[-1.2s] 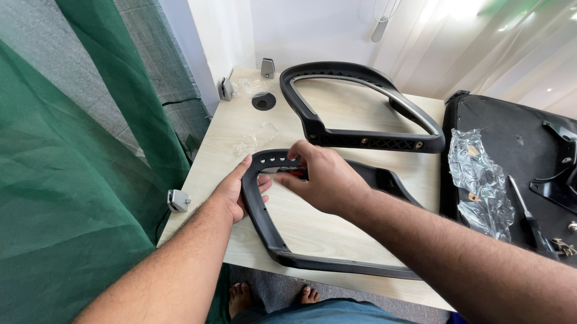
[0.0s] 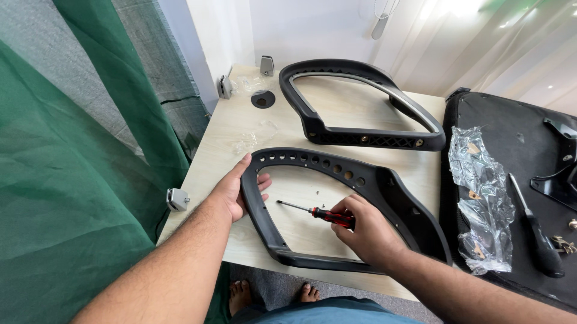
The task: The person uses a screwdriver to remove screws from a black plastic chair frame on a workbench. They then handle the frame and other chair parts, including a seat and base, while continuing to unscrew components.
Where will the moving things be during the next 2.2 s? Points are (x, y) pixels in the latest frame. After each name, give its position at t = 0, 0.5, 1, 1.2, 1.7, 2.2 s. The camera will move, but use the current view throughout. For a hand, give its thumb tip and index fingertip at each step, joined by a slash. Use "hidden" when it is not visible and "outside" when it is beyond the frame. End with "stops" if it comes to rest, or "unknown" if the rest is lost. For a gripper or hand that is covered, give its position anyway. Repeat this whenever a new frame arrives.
red and black handled screwdriver: (319, 213) (316, 216) (278, 203) (278, 203) hidden hidden
right hand: (333, 228)/(336, 218) (332, 231)/(335, 216) (270, 174)/(271, 171) (259, 173)/(260, 168) stops

